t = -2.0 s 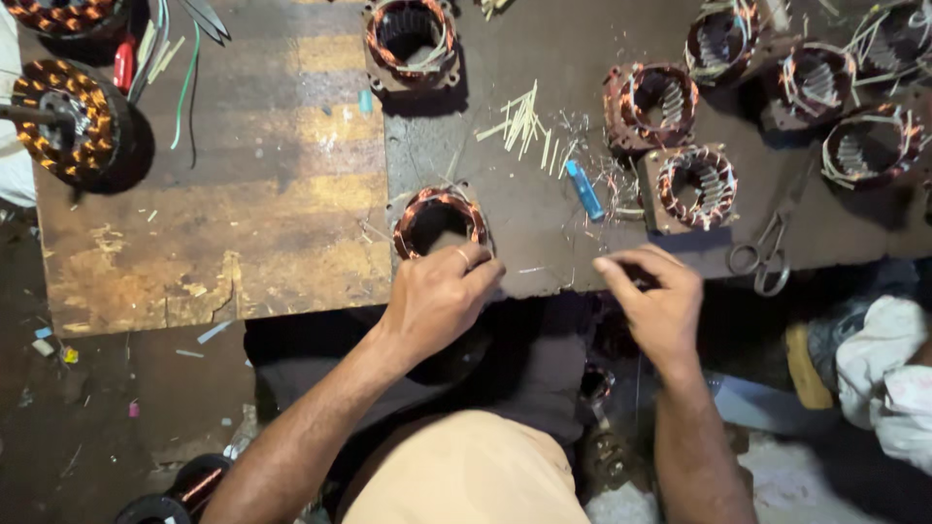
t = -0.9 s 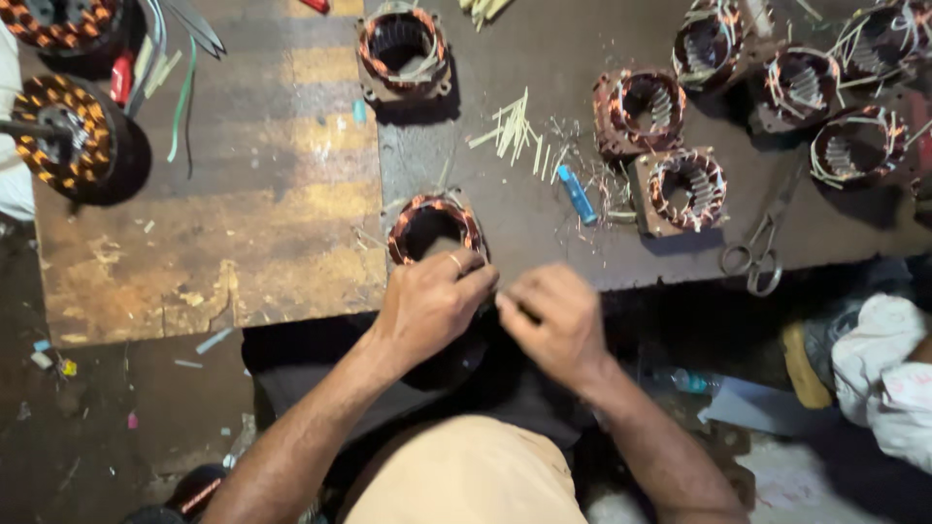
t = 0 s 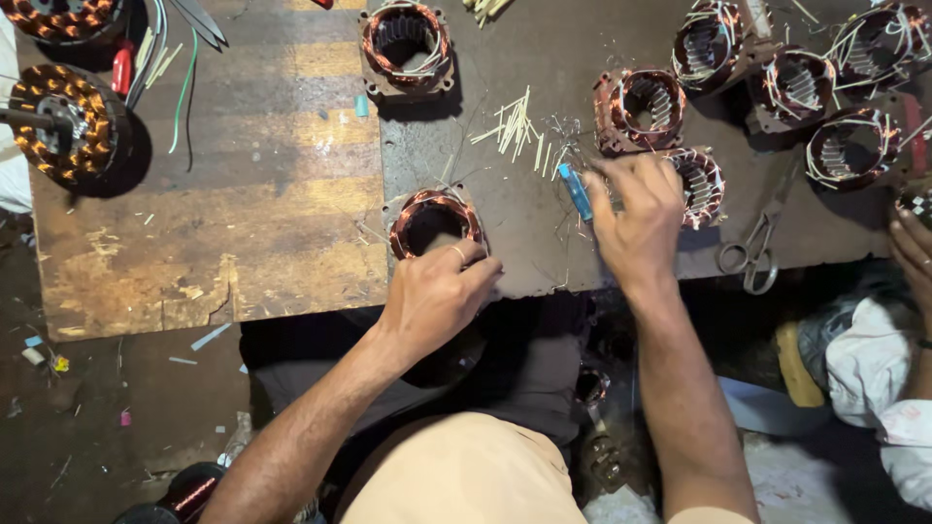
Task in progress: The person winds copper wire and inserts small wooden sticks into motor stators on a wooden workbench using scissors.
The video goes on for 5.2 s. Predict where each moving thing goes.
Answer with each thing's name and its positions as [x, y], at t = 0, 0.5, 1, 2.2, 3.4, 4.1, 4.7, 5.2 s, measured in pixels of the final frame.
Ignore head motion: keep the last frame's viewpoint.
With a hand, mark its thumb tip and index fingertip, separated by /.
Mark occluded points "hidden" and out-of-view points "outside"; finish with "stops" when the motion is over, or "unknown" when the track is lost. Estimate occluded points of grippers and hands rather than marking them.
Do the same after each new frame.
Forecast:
thin pale stick: hidden hidden hidden [549, 289] [465, 266] hidden hidden hidden
left hand: [497, 282]/[496, 263] [451, 256]/[445, 238] [468, 375]/[477, 363] [509, 299]/[511, 282] [374, 293]/[371, 264] [441, 289]/[441, 272] [477, 282]/[483, 265] [473, 281]/[480, 268]
right hand: [589, 178]/[600, 165] [541, 115]/[550, 111] [576, 189]/[583, 154] [544, 292]/[578, 273] [509, 261]/[505, 233] [505, 254]/[510, 241] [531, 336]/[533, 325] [515, 316]/[519, 297]

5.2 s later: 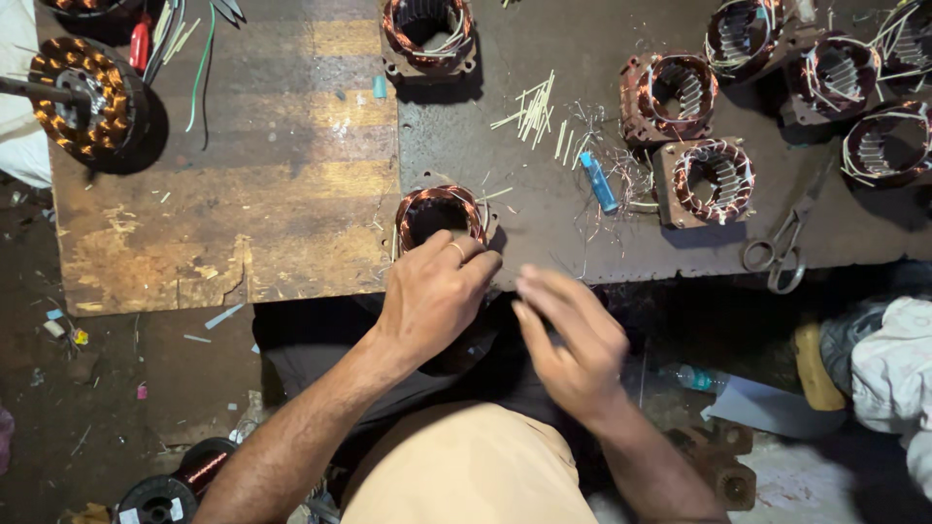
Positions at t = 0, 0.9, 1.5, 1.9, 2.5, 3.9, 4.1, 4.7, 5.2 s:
right hand: [525, 309]/[530, 289] [526, 277]/[532, 269] [508, 291]/[516, 287] [525, 267]/[534, 261] [506, 298]/[515, 291] [526, 264]/[531, 256] [522, 271]/[531, 269] [531, 291]/[534, 269] [520, 273]/[529, 266]

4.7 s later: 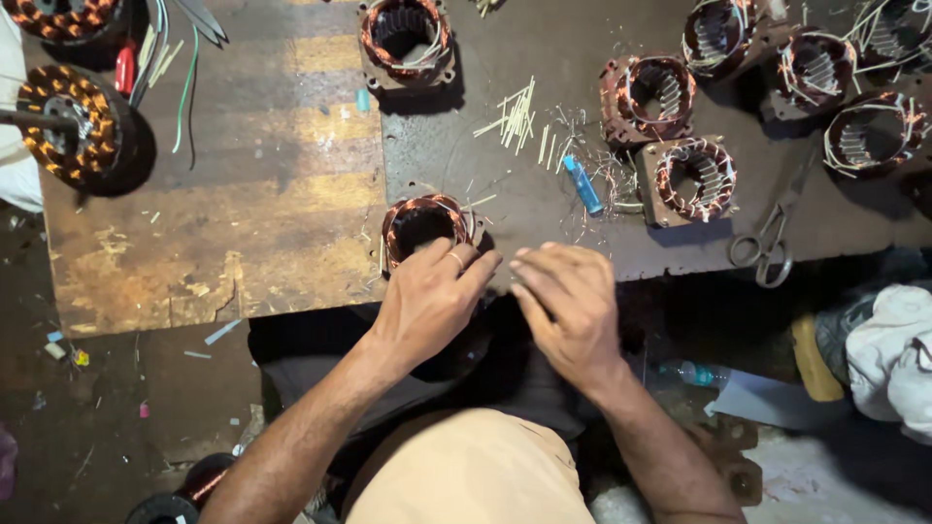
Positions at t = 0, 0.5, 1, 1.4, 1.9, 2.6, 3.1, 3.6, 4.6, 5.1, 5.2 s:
copper-wound stator with square metal frame: [427, 236] [427, 236] [427, 236] [427, 236] [427, 236] [426, 239] [431, 204] stops
thin dark scraping blade: [534, 279] [532, 283] [515, 307] [539, 276] [492, 316] [428, 370] [535, 245] hidden hidden hidden hidden
left hand: [478, 282]/[493, 255] [477, 286]/[488, 265] [476, 285]/[487, 263] [478, 288]/[487, 266] [474, 288]/[484, 272] [459, 361]/[403, 298] [439, 270]/[423, 231] [456, 435]/[449, 407] [520, 305]/[525, 281] stops
right hand: [521, 292]/[522, 270] [510, 274]/[519, 267] [495, 302]/[502, 290] [518, 271]/[525, 263] [591, 200]/[606, 189] [494, 238]/[484, 210] [545, 256]/[545, 242] [536, 118]/[542, 114] [572, 316]/[589, 302] [561, 312]/[577, 298] [568, 313]/[587, 298]

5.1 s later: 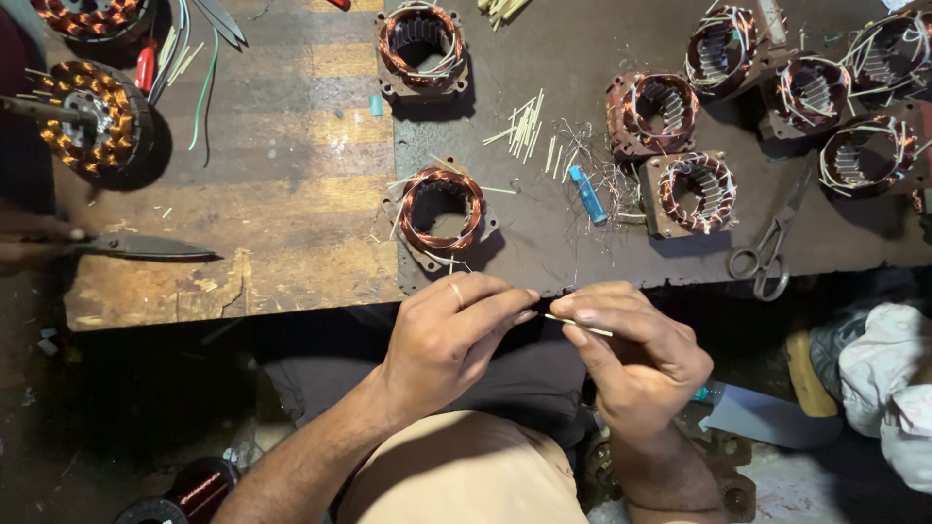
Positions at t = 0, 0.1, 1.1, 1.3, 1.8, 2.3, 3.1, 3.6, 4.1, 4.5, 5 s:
thin pale stick: [580, 325] [591, 327] [572, 320] [545, 310] hidden hidden hidden hidden hidden hidden hidden
thin dark scraping blade: hidden hidden hidden hidden hidden hidden hidden [538, 257] [551, 302] [547, 299] [540, 294]
left hand: [526, 318]/[529, 298] [527, 317]/[530, 297] [508, 309]/[507, 288] [507, 308]/[508, 287] [510, 303]/[516, 281] [381, 293]/[392, 276] [438, 255]/[437, 241] [453, 248]/[452, 241] [482, 264]/[493, 237] [476, 272]/[486, 253] [482, 272]/[498, 238]
right hand: [567, 325]/[583, 312] [573, 326]/[593, 312] [561, 316]/[573, 307] [542, 310]/[551, 299] [498, 292]/[502, 272] [513, 237]/[512, 215] [492, 239]/[494, 216] [536, 253]/[539, 244] [536, 298]/[535, 291] [628, 282]/[627, 287] [516, 281]/[522, 273]

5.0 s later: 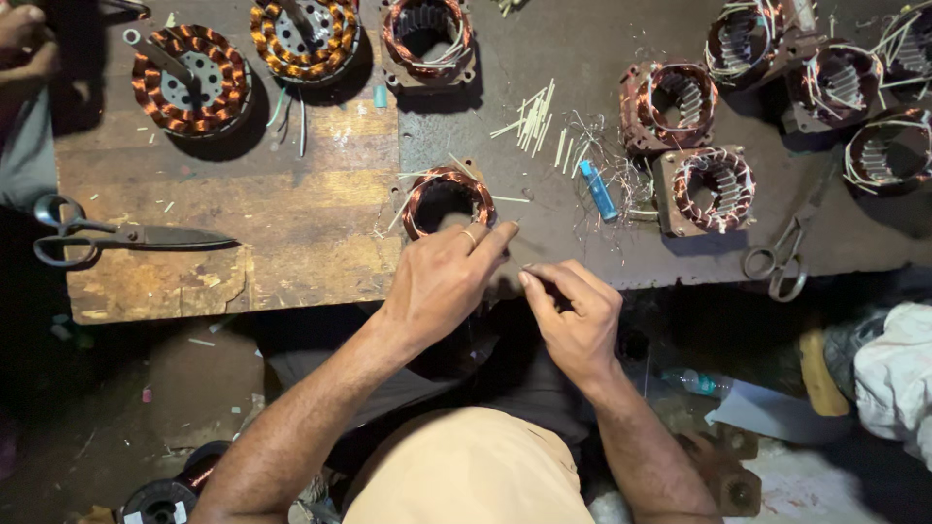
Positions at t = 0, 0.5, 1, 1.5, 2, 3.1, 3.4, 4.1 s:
thin dark scraping blade: [550, 290] [633, 272] [546, 272] [544, 257] [545, 261] [525, 297] stops
left hand: [491, 266]/[508, 232] [491, 266]/[495, 254] [487, 268]/[496, 250] [489, 273]/[497, 249] stops
right hand: [526, 276]/[533, 268] [602, 257]/[613, 254] [524, 260]/[528, 248] [524, 250]/[527, 239] [522, 253]/[527, 244] [506, 291]/[514, 282] [513, 280]/[525, 274] [508, 290]/[515, 282]

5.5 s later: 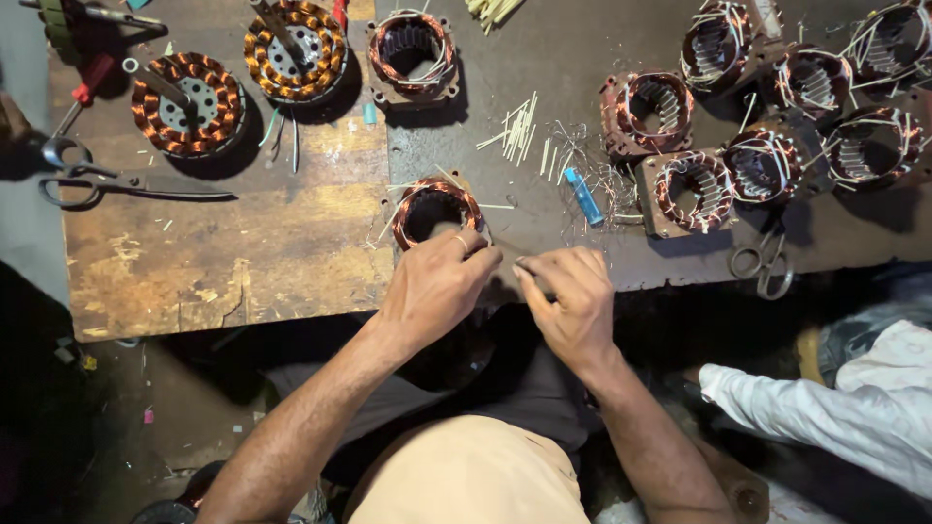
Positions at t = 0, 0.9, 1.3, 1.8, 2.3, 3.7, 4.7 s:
thin pale stick: hidden hidden hidden hidden hidden [597, 302] [536, 293]
left hand: [486, 268]/[492, 253] [487, 273]/[493, 258] [489, 269]/[491, 256] [486, 278]/[495, 258] [442, 274]/[454, 251] [531, 304]/[534, 287] [517, 301]/[520, 267]
right hand: [516, 272]/[522, 263] [506, 281]/[514, 270] [523, 269]/[530, 258] [598, 192]/[616, 176] [534, 139]/[544, 133] [599, 304]/[647, 291] [541, 297]/[579, 265]

